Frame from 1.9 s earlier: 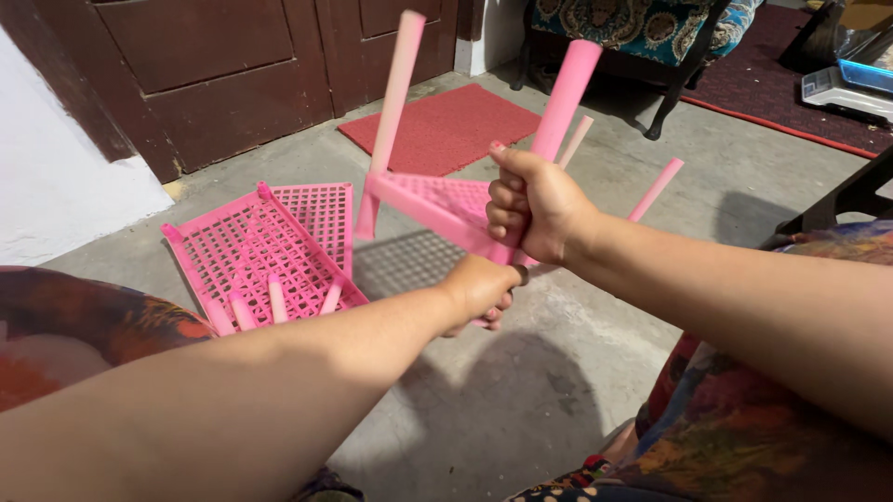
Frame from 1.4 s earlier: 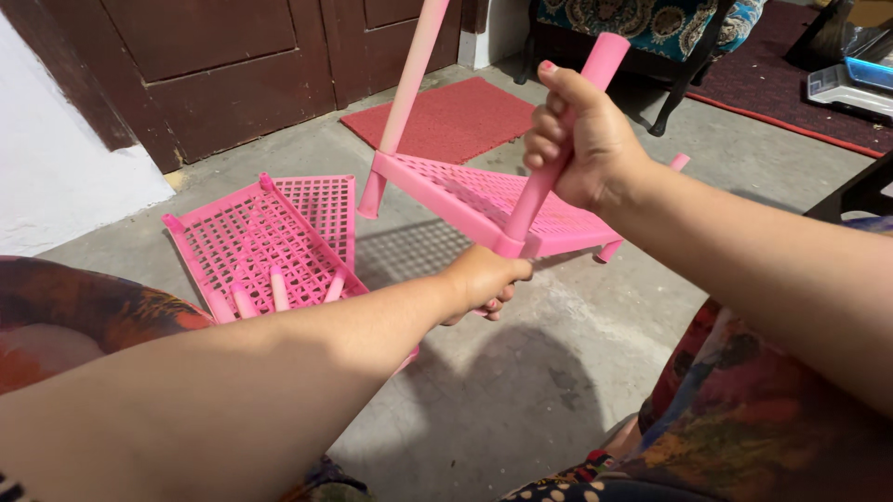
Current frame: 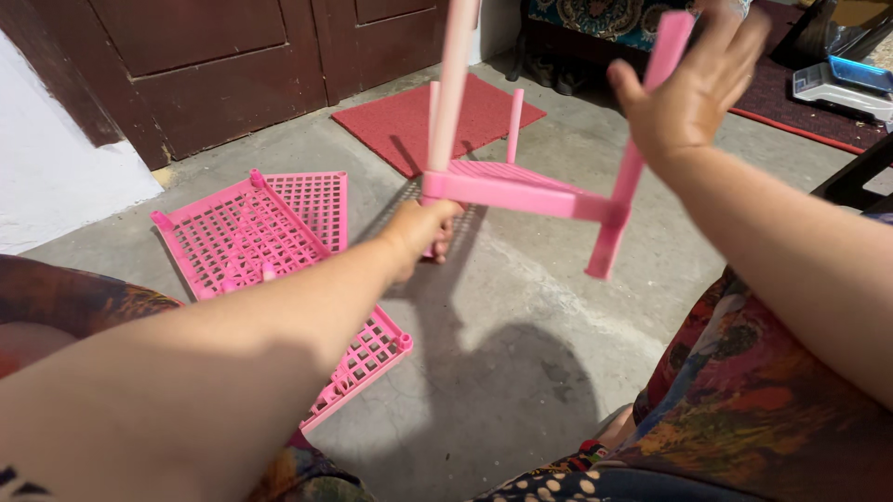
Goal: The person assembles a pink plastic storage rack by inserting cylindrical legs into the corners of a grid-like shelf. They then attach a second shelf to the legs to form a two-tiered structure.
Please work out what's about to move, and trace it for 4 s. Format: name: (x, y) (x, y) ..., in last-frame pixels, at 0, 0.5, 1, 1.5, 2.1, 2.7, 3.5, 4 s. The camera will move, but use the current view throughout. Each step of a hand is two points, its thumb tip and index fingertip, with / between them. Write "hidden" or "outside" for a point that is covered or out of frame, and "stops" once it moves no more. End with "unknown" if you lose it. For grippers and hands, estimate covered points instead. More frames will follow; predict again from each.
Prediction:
pink grid shelf with legs: (500, 181) (536, 226) (517, 226) (513, 233) (484, 247) (474, 256) stops
left hand: (462, 208)/(447, 224) (535, 281)/(509, 288) (529, 294)/(513, 292) (525, 306)/(505, 304) (431, 370)/(425, 346) (307, 332)/(247, 335) (318, 339)/(242, 312) (286, 356)/(252, 347)
right hand: (598, 78)/(678, 29) (540, 54)/(555, 94) (545, 114)/(567, 143) (527, 130)/(566, 158) (442, 232)/(456, 272) (431, 333)/(434, 323) (413, 400)/(422, 416) (364, 354)/(375, 364)

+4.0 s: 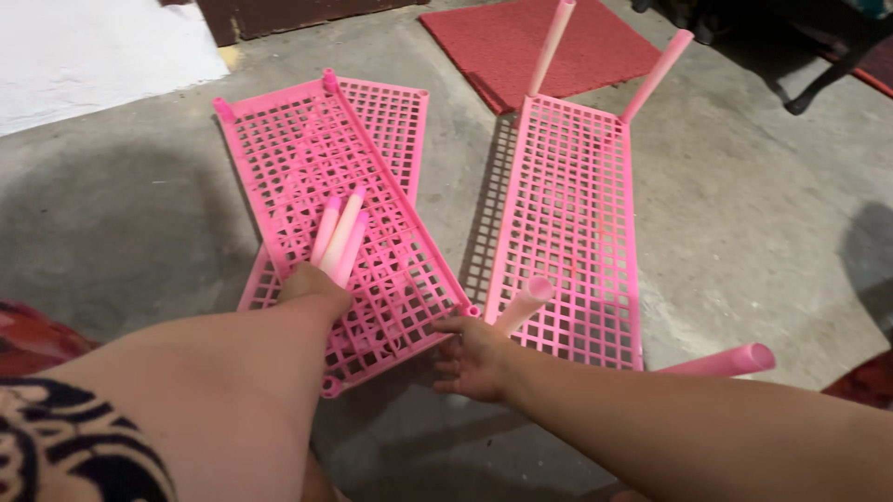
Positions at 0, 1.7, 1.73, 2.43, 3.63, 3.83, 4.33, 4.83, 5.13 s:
pink grid shelf with legs: (569, 223) (569, 223) (569, 223) (569, 223) (646, 254) (661, 260) (706, 322) stops
pink grid shelf: (335, 223) outside outside hidden outside outside outside outside (892, 97)
bunch of pink plastic legs: (339, 240) (491, 411) stops
left hand: (345, 300)/(310, 280) (467, 141)/(408, 127) (498, 109)/(449, 98) outside (568, 328)/(556, 287) (561, 312)/(554, 292) (556, 201)/(547, 199) (595, 114)/(582, 155) (569, 150)/(560, 183)
right hand: (434, 324)/(438, 332) outside outside outside outside outside outside (854, 147)/(806, 158) (824, 161)/(787, 170)

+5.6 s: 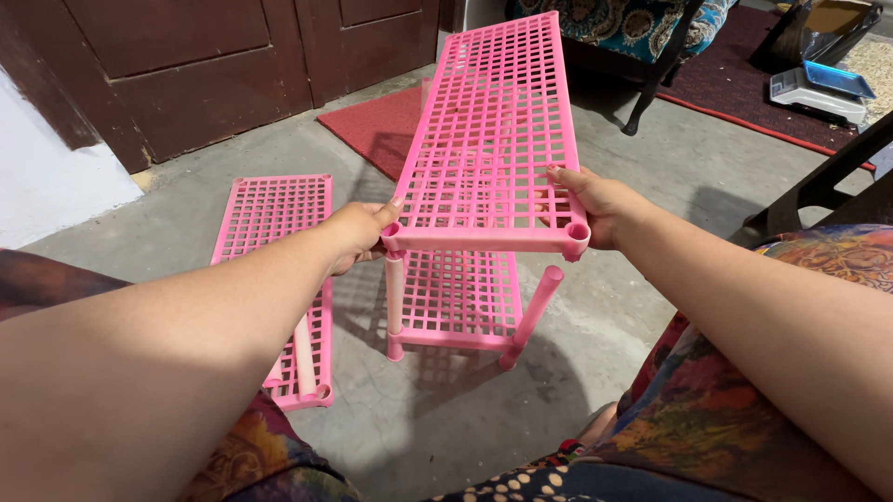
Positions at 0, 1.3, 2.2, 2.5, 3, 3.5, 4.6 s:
pink grid shelf with legs: (455, 279) (455, 279) (455, 279) (455, 279) (460, 287) (430, 219) (436, 228)
pink grid shelf: (491, 132) (493, 121) (483, 102) (485, 125) (490, 158) (536, 116) (524, 84)
left hand: (399, 202)/(404, 224) (399, 204)/(404, 221) (400, 210)/(397, 218) (402, 209)/(401, 225) (401, 280)/(404, 267) (438, 96)/(445, 95) (365, 32)/(412, 109)
right hand: (548, 170)/(543, 169) (551, 162)/(543, 156) (549, 157)/(541, 151) (546, 172)/(537, 173) (547, 187)/(539, 198) (592, 135)/(583, 152) (611, 85)/(604, 96)

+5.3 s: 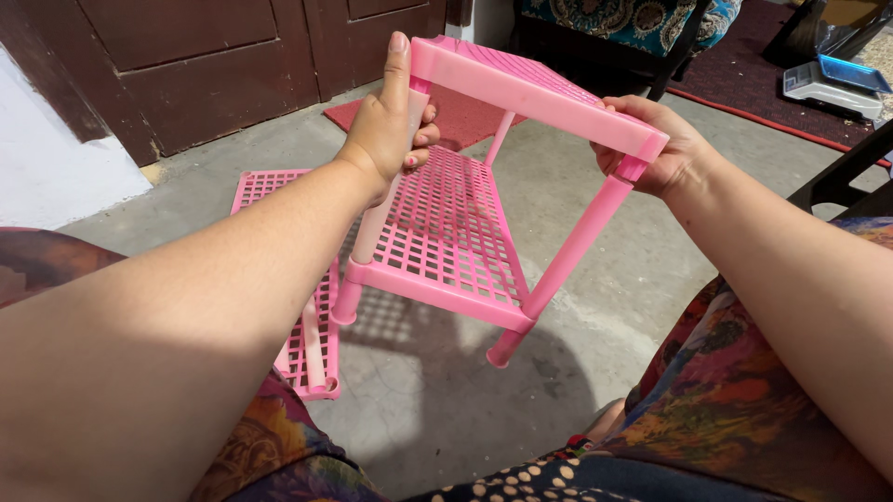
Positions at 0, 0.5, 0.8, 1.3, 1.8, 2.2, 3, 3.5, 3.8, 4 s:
pink grid shelf with legs: (449, 223) (449, 224) (446, 228) (450, 223) (473, 212) (486, 226) (485, 234) (498, 216) (501, 204) (535, 193)
pink grid shelf: (530, 86) (530, 88) (528, 91) (525, 84) (509, 44) (558, 34) (561, 37) (528, 39) (485, 28) (459, 32)
left hand: (391, 35)/(422, 118) (392, 38)/(419, 120) (392, 41)/(420, 124) (403, 17)/(424, 90) outside/(412, 69) outside/(471, 49) outside/(479, 41) (412, 6)/(427, 58) (365, 9)/(391, 60) (341, 51)/(377, 94)
right hand: (606, 99)/(604, 106) (602, 104)/(602, 109) (597, 114)/(597, 118) (613, 75)/(586, 101) outside (465, 129)/(457, 143) (461, 131)/(446, 146) (616, 102)/(636, 135) (602, 42)/(592, 76) (601, 0)/(596, 48)

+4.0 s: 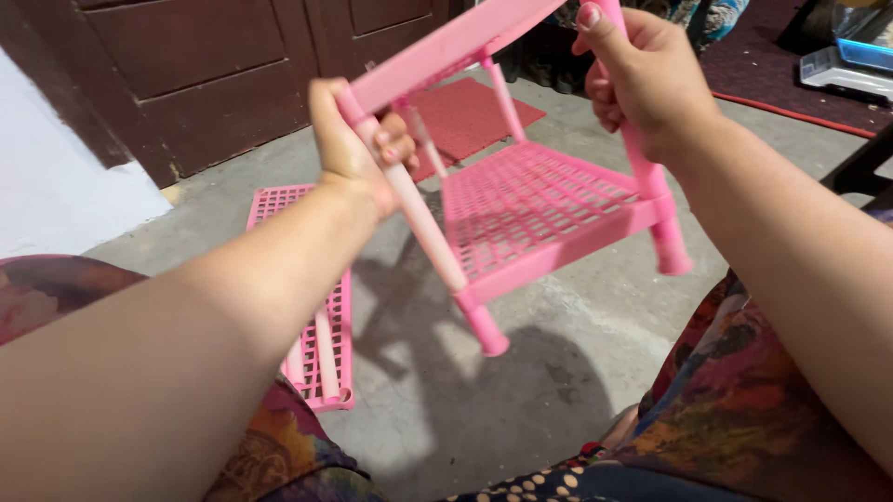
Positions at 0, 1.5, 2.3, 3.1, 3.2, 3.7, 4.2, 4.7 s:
pink grid shelf with legs: (530, 202) (525, 270) (514, 225) (524, 235) (520, 240) (521, 202) (531, 113) (606, 141)
pink grid shelf: (449, 49) (386, 252) (384, 250) (390, 246) (389, 246) (392, 205) (358, 124) (423, 104)
left hand: (336, 74)/(373, 112) (410, 207)/(412, 200) (413, 226)/(408, 224) (418, 225)/(418, 218) (419, 227)/(418, 220) (421, 217)/(409, 189) (392, 176)/(380, 148) (423, 194)/(419, 158)
right hand: (587, 10)/(586, 56) (427, 265)/(446, 240) (421, 288)/(443, 267) (537, 208)/(556, 207) (533, 221)/(543, 228) (549, 208)/(549, 196) (537, 134)/(555, 107) (629, 86)/(668, 25)

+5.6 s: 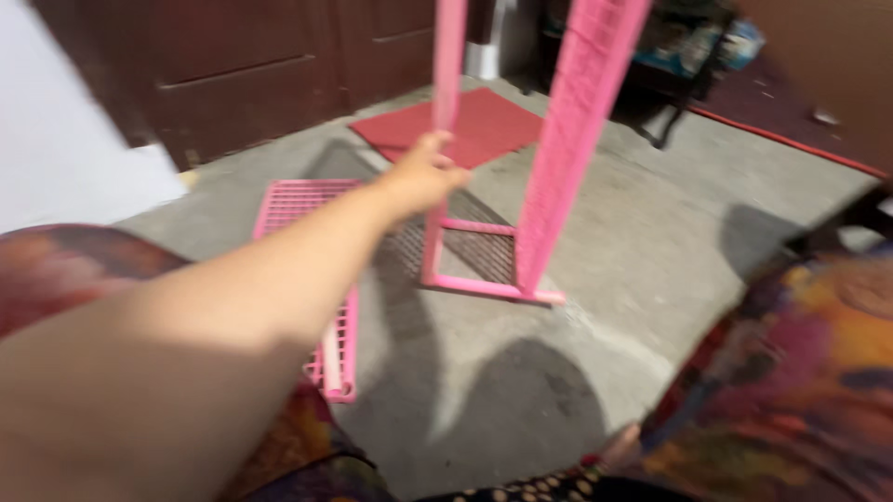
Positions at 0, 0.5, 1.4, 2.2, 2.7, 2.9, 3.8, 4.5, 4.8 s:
pink grid shelf with legs: (575, 125) (584, 122) (604, 114) (607, 110) (603, 111) (606, 107) (606, 107) (607, 121) (591, 149)
pink grid shelf: (446, 91) (437, 94) (418, 99) (432, 90) (432, 92) (432, 91) (434, 91) (438, 101) (437, 107)
left hand: (470, 175)/(449, 133) (368, 40)/(402, 129) (384, 92)/(437, 149) (442, 133)/(446, 165) (447, 131)/(447, 164) (446, 130)/(447, 165) (428, 108)/(451, 173) (473, 149)/(468, 194) (479, 177)/(465, 207)

